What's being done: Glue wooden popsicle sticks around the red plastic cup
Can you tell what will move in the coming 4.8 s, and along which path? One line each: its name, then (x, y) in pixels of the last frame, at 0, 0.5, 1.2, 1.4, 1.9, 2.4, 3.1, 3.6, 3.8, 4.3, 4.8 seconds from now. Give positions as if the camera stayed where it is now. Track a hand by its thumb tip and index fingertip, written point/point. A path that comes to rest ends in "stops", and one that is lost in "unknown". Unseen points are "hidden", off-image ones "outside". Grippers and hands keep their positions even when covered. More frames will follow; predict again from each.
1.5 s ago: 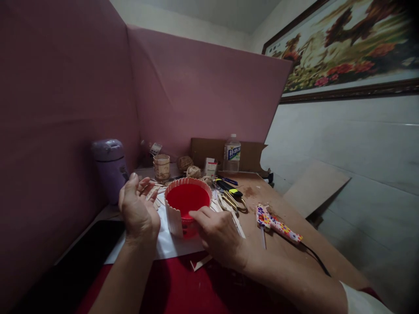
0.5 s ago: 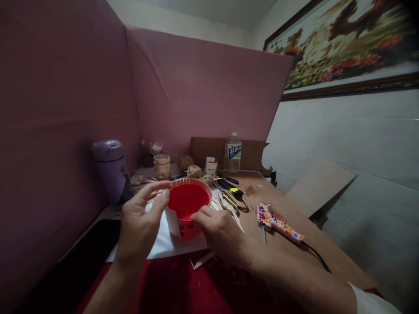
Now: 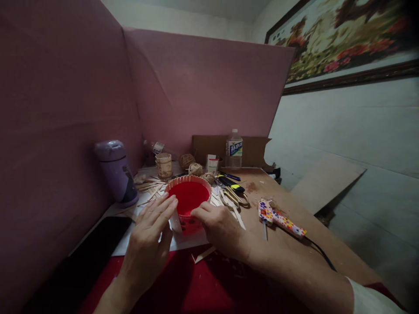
red plastic cup with popsicle sticks: (189, 204) (188, 203) (188, 204) (188, 203) (194, 204) (203, 178) (190, 163) (197, 174) (205, 177) (208, 182) (207, 185)
left hand: (169, 222)/(182, 200) (166, 223)/(184, 204) (165, 224)/(181, 204) (166, 223)/(182, 204) (157, 200)/(157, 191) (160, 181)/(192, 172) (170, 166)/(186, 158) (177, 177)/(195, 174) (183, 179)/(202, 174) (196, 181)/(202, 174) (206, 193)/(197, 169)
right hand: (204, 218)/(194, 221) (204, 219)/(193, 222) (204, 219)/(194, 223) (205, 220)/(194, 223) (214, 203)/(208, 204) (232, 179)/(231, 179) (274, 149)/(258, 157) (226, 186)/(225, 180) (225, 192)/(219, 170) (223, 192)/(221, 168) (219, 204)/(218, 174)

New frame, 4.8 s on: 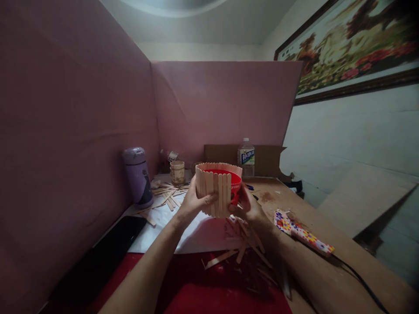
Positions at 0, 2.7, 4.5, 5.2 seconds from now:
left hand: (217, 195)/(208, 173) (203, 185)/(202, 185) (201, 183)/(201, 187) (218, 197)/(196, 168)

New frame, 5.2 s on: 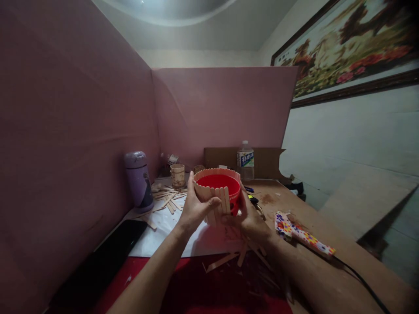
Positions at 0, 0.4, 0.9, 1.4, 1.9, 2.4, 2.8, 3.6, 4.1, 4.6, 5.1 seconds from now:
red plastic cup with popsicle sticks: (217, 194) (204, 211) stops
left hand: (218, 198)/(196, 170) (188, 173)/(195, 179) (185, 174)/(192, 183) (182, 174)/(186, 184) (176, 174)/(183, 184) (179, 175)/(187, 184) (181, 175)/(189, 184) (196, 187)/(195, 184) (192, 181)/(195, 184) (188, 187)/(195, 191) (183, 181)/(195, 186)
right hand: (221, 219)/(232, 177) (213, 226)/(214, 189) (216, 221)/(216, 192) (216, 220)/(216, 196) (217, 220)/(217, 200) (216, 218)/(219, 201) (218, 218)/(219, 200) (221, 220)/(218, 198) (221, 220)/(218, 198) (218, 224)/(217, 198) (217, 224)/(215, 199)

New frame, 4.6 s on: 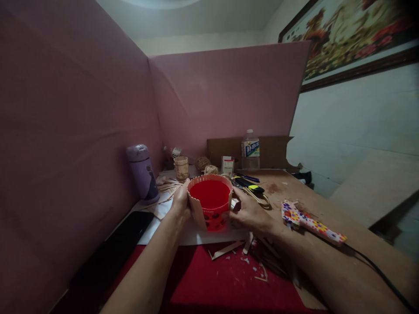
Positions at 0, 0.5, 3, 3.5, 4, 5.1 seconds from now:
red plastic cup with popsicle sticks: (210, 201) (208, 202) (210, 201) (209, 201) (216, 189) (225, 173)
right hand: (222, 214)/(221, 188) (221, 214)/(219, 190) (220, 211)/(220, 196) (221, 213)/(221, 196) (226, 201)/(228, 181) (241, 180)/(235, 181)

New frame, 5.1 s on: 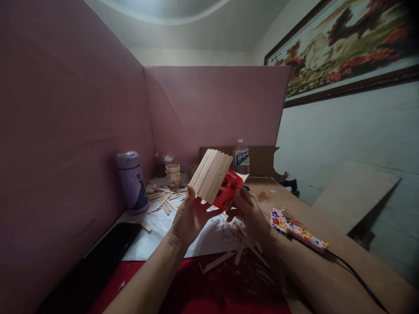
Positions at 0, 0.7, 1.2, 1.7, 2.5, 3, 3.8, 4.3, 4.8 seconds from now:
red plastic cup with popsicle sticks: (217, 181) (204, 178) (199, 176) (201, 175) (213, 186) (217, 188) (219, 189) stops
floral hot glue gun: (291, 229) (291, 229) (291, 229) (284, 222) (278, 206) (248, 202) stops
left hand: (192, 182)/(211, 180) (181, 182)/(201, 177) (177, 180)/(195, 174) (179, 180)/(194, 175) (193, 188)/(208, 188) (198, 190)/(209, 191) stops
right hand: (233, 189)/(226, 190) (225, 200)/(220, 182) (263, 168)/(259, 182) (301, 238)/(284, 215) (275, 221)/(295, 251) (244, 217)/(269, 241) (240, 217)/(268, 246) stops

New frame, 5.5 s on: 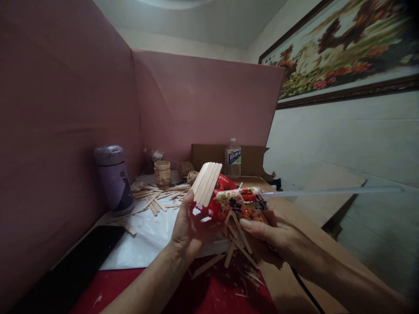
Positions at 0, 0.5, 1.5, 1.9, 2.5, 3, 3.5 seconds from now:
floral hot glue gun: (244, 203) (247, 198) (257, 190) (259, 188) (261, 185) (262, 186) (259, 190)
right hand: (238, 217)/(265, 252) (242, 214)/(264, 243) (249, 202)/(248, 215) (250, 201)/(266, 225) (253, 198)/(276, 224) (253, 199)/(276, 226) (251, 203)/(266, 226)

